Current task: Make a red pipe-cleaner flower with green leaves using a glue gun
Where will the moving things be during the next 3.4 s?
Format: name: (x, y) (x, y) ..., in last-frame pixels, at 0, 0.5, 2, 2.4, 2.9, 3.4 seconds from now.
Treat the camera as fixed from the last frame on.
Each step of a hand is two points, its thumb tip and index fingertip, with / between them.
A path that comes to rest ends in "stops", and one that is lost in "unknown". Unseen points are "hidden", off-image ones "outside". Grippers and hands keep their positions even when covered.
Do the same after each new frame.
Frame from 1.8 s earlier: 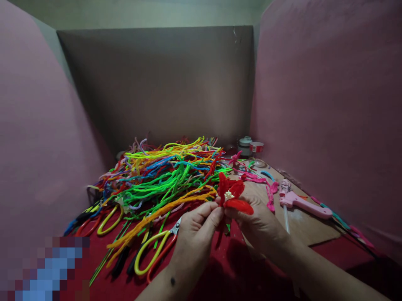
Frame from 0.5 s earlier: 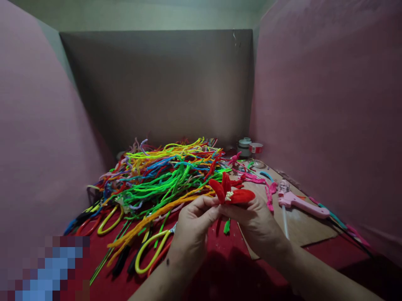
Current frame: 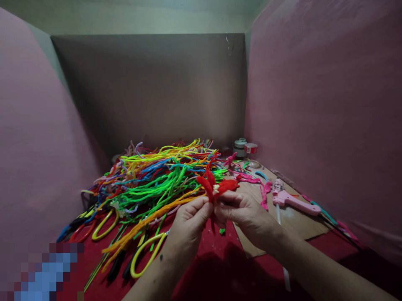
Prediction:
red pipe-cleaner flower: (214, 188) (199, 180) (212, 188) (209, 187) stops
pink glue gun: (286, 199) (286, 199) (286, 199) (286, 198) (285, 197) (286, 221)
left hand: (216, 202)/(224, 215) (204, 192)/(207, 199) (215, 201)/(222, 210) (213, 201)/(220, 208) (211, 199)/(216, 206) (209, 198)/(218, 205)
right hand: (215, 210)/(208, 208) (237, 178)/(236, 177) (230, 189)/(233, 186) (266, 193)/(262, 188) (292, 200)/(288, 188) (287, 240)/(281, 232)

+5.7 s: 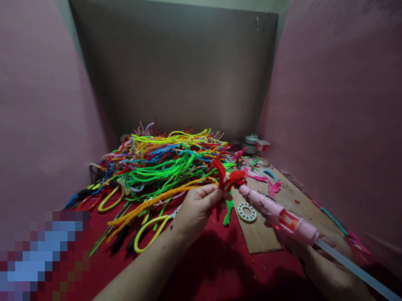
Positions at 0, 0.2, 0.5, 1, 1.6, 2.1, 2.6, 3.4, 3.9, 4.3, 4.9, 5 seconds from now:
red pipe-cleaner flower: (224, 178) (224, 178) (224, 178) (224, 178) (222, 175) (221, 174) (230, 185) (242, 190) stops
pink glue gun: (281, 217) (280, 219) (281, 220) (282, 223) (295, 203) (295, 202) (309, 207) stops
red pipe-cleaner petal: (237, 176) (237, 176) (237, 176) (237, 177) (236, 175) (235, 175) (252, 188) (262, 205) stops
left hand: (225, 190)/(232, 199) (225, 190)/(232, 200) (225, 190)/(232, 200) (224, 190)/(231, 200) (223, 189)/(230, 198) (222, 188)/(230, 196) (232, 203)/(237, 214) (239, 204)/(248, 211) (242, 209)/(252, 215) (240, 209)/(250, 218) (242, 210)/(249, 223) (241, 210)/(245, 225)
right hand: (280, 238)/(274, 213) (279, 239)/(274, 216) (281, 241)/(275, 217) (281, 241)/(276, 219) (303, 215)/(297, 200) (302, 204)/(297, 198) (255, 197)/(254, 181) (250, 206)/(249, 201) (248, 204)/(247, 199) (250, 204)/(248, 202) stops

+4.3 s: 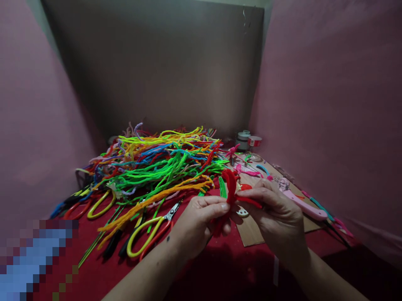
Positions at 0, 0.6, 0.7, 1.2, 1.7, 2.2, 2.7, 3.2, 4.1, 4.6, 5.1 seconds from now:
red pipe-cleaner flower: (234, 188) (235, 188) (235, 188) (245, 200) (245, 208) (245, 195) (232, 187) (230, 189) (233, 187) (231, 185) (234, 189)
red pipe-cleaner petal: (249, 201) (251, 200) (251, 200) (258, 212) (254, 226) (242, 206) hidden hidden hidden hidden hidden
left hand: (231, 206)/(242, 213) (233, 206)/(240, 219) (233, 207)/(236, 221) (236, 214)/(236, 229) (238, 220)/(236, 235) (239, 216)/(248, 213) (232, 206)/(230, 224) (232, 210)/(233, 228) (226, 207)/(231, 212) stops
right hand: (241, 200)/(238, 198) (244, 198)/(241, 196) (243, 199)/(240, 197) (235, 218)/(233, 212) (236, 227)/(235, 217) (235, 207)/(239, 202) (230, 206)/(226, 211) (232, 205)/(228, 211) (232, 200)/(230, 191) (234, 199)/(228, 197) (230, 204)/(231, 201)

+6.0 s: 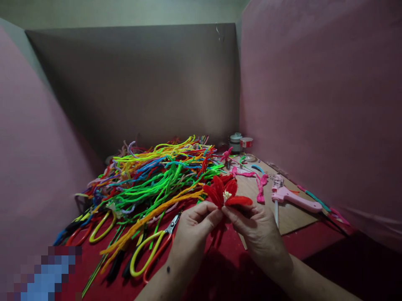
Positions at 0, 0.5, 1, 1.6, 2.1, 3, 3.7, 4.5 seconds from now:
red pipe-cleaner flower: (225, 196) (225, 197) (223, 197) (197, 180) (201, 181) (197, 181) (194, 180) (206, 184)
red pipe-cleaner petal: hidden hidden hidden (227, 181) (224, 180) (226, 179) (224, 187) (215, 198)
left hand: (223, 211)/(224, 221) (223, 213)/(224, 219) (222, 211)/(221, 217) (204, 193)/(206, 197) (205, 193)/(203, 204) (205, 194)/(206, 190) (205, 192)/(206, 189) (214, 200)/(212, 197)
right hand: (222, 209)/(222, 207) (224, 207)/(230, 226) (225, 209)/(224, 230) (236, 180)/(232, 182) (233, 182)/(229, 184) (218, 189)/(215, 184) (223, 190)/(213, 183) (220, 194)/(221, 187)

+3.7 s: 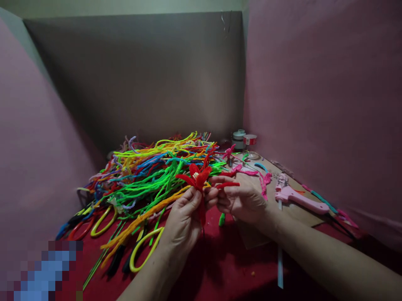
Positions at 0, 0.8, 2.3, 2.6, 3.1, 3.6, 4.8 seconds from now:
red pipe-cleaner flower: (196, 177) (208, 182) stops
pink glue gun: (290, 195) (290, 195) (289, 193) (302, 189) (263, 205) (262, 203) (293, 191)
red pipe-cleaner petal: (227, 185) (217, 196) (221, 192) stops
left hand: (207, 190)/(208, 186) (217, 199)/(214, 195) (213, 197)/(217, 212) stops
right hand: (226, 189)/(215, 181) (222, 192)/(224, 185) (299, 200)/(295, 193) (310, 203)/(297, 199) (276, 216)/(261, 224) (275, 215)/(261, 225) (304, 206)/(291, 199)

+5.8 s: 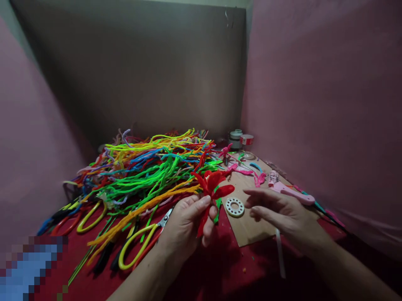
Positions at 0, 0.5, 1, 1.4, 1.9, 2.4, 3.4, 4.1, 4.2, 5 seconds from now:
red pipe-cleaner flower: (208, 181) (214, 184) (218, 187) (220, 189) (220, 189) (225, 191) (228, 203) (215, 158) (215, 158) (221, 167)
red pipe-cleaner petal: (224, 191) (238, 195) (233, 201) (233, 196) (234, 196) (236, 201) (234, 219) hidden hidden hidden
left hand: (212, 196)/(216, 214) (218, 203)/(217, 215) (219, 204)/(215, 212) (219, 208)/(216, 213) (221, 207)/(218, 213) (222, 206)/(221, 215) (231, 219)/(222, 223) (220, 177)/(215, 175) (216, 175)/(214, 174) (211, 179)/(207, 170)
right hand: (254, 204)/(246, 192) (239, 197)/(236, 194) (236, 204)/(223, 203) (236, 199)/(224, 200) (236, 200)/(225, 201) (220, 205)/(221, 214) (225, 217)/(221, 228) (217, 169)/(210, 170) (218, 170)/(211, 170) (224, 178)/(219, 189)

